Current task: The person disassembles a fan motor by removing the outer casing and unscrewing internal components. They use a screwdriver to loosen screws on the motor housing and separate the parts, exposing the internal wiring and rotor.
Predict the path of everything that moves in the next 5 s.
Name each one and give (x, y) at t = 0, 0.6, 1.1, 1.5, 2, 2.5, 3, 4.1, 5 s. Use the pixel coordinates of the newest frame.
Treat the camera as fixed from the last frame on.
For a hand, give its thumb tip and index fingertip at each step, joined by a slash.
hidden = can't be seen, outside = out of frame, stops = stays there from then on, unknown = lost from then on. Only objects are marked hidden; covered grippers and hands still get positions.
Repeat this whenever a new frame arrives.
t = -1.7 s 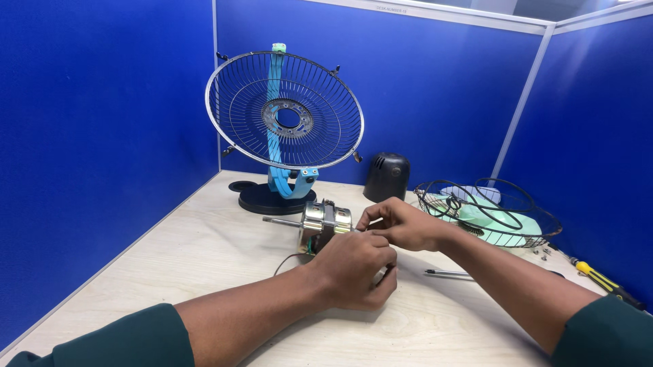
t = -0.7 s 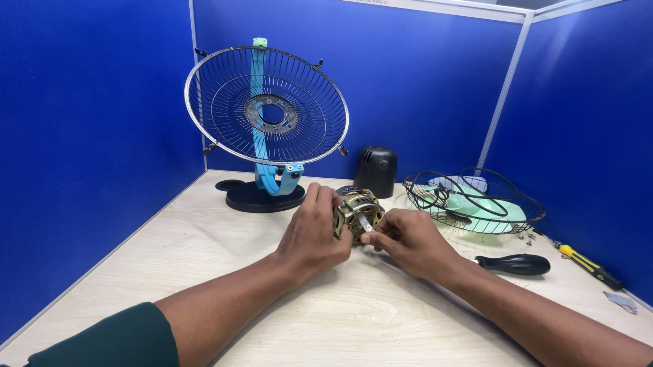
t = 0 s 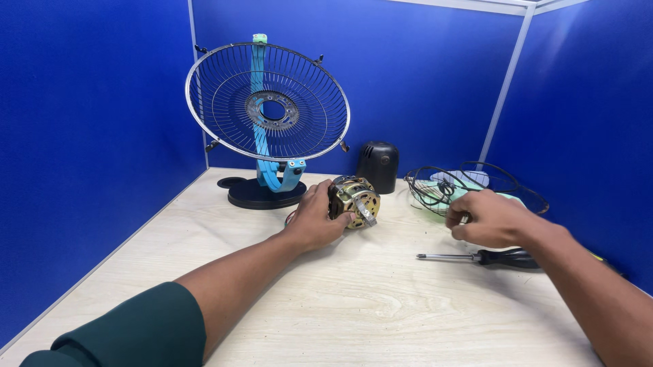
black-handled screwdriver: (484, 258) (488, 256) (447, 236) (425, 234) (425, 234) (424, 234) (423, 234) (434, 217) (436, 226)
left hand: (352, 218)/(328, 181) (350, 214)/(328, 181) (356, 213)/(323, 172) (366, 204)/(336, 173) stops
right hand: (466, 239)/(457, 226) (522, 271)/(496, 248) (467, 257)/(461, 242) (440, 255)/(440, 246) (439, 255)/(442, 249) (438, 254)/(440, 247) (436, 250)/(438, 248) (434, 222)/(437, 235) (444, 241)/(444, 243)

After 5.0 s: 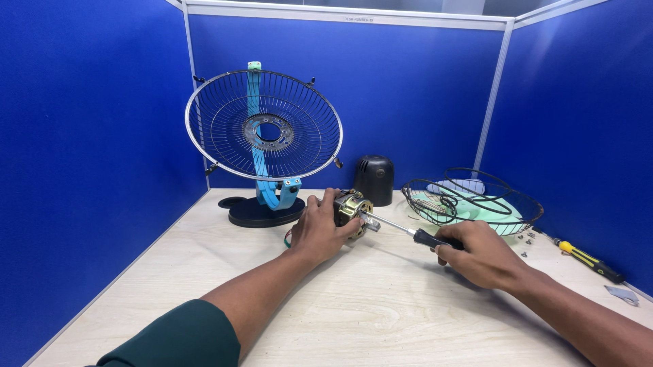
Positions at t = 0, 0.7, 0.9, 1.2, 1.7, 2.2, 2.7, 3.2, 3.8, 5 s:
right hand: (441, 252)/(441, 254) (435, 256)/(436, 235) (441, 250)/(443, 247) (436, 255)/(438, 236) (440, 258)/(435, 237) (441, 257)/(439, 241) (438, 249)/(437, 238) (432, 255)/(435, 240) (436, 256)/(436, 237) (440, 251)/(433, 227)

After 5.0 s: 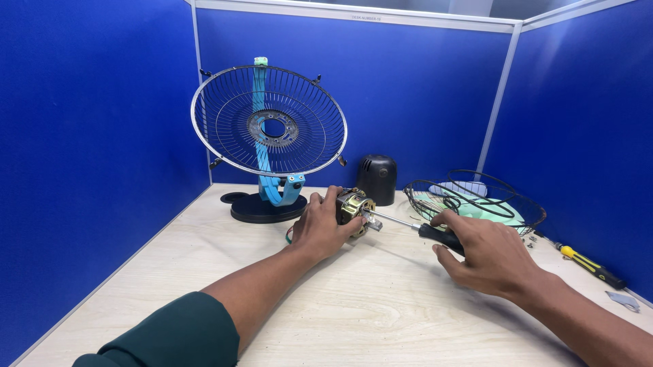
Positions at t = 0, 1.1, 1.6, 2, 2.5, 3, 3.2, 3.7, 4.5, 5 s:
left hand: (364, 223)/(339, 190) (365, 223)/(339, 191) (364, 223)/(340, 192) (365, 223)/(339, 191) (364, 223)/(339, 191) (366, 221)/(339, 190) (367, 220)/(340, 191) (367, 220)/(340, 191) (366, 221)/(350, 190) (363, 217)/(361, 207)

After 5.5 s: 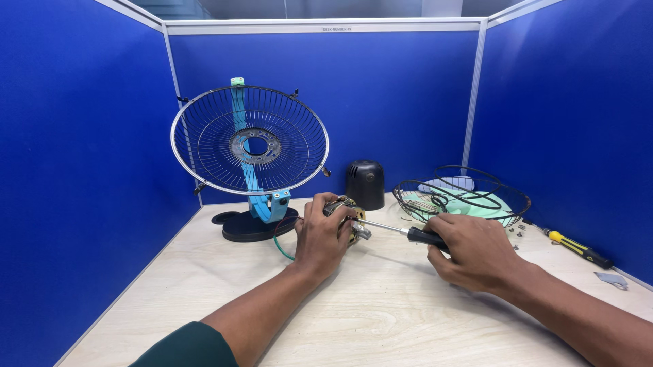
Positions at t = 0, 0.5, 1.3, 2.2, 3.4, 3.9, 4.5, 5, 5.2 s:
black-handled screwdriver: (419, 236) (420, 236) (421, 250) (419, 255) (419, 255) (414, 253) stops
small metal screw: (356, 219) (357, 219) hidden (401, 266) (493, 226) hidden hidden hidden hidden
left hand: (354, 225)/(352, 220) (353, 228)/(348, 221) (364, 232)/(355, 231) (403, 275)/(393, 262) (361, 259)/(323, 198) stops
right hand: (435, 250)/(433, 237) (436, 251)/(434, 240) (430, 258)/(434, 250) (404, 270)/(408, 270) (498, 230)/(504, 228) (429, 269)/(437, 258) (433, 269)/(441, 264) stops

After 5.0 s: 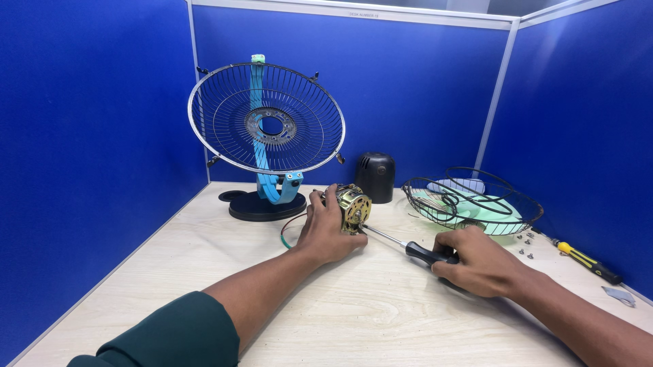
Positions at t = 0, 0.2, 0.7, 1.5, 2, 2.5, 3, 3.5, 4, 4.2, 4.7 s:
black-handled screwdriver: (418, 252) (418, 252) (419, 253) (415, 245) (416, 235) (414, 239) (415, 240) (413, 238) stops
left hand: (363, 247)/(331, 186) (363, 246)/(330, 186) (364, 246)/(330, 185) (361, 235)/(321, 184) stops
right hand: (438, 270)/(440, 264) (437, 269)/(443, 265) (440, 269)/(444, 265) (426, 256)/(432, 256) (432, 254)/(429, 233) (433, 259)/(428, 237) (431, 253)/(426, 245) (427, 255)/(422, 233) (430, 259)/(422, 232) (425, 249)/(428, 251) (425, 257)/(426, 238)

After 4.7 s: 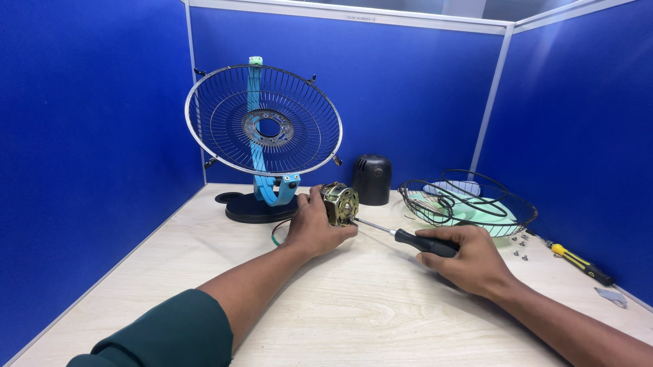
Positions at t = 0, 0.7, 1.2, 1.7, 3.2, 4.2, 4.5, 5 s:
right hand: (420, 259)/(421, 240) (419, 256)/(412, 232) (411, 261)/(408, 247) (421, 257)/(407, 233) (430, 254)/(404, 230) (415, 251)/(413, 240) (415, 256)/(411, 249) (418, 251)/(415, 258)

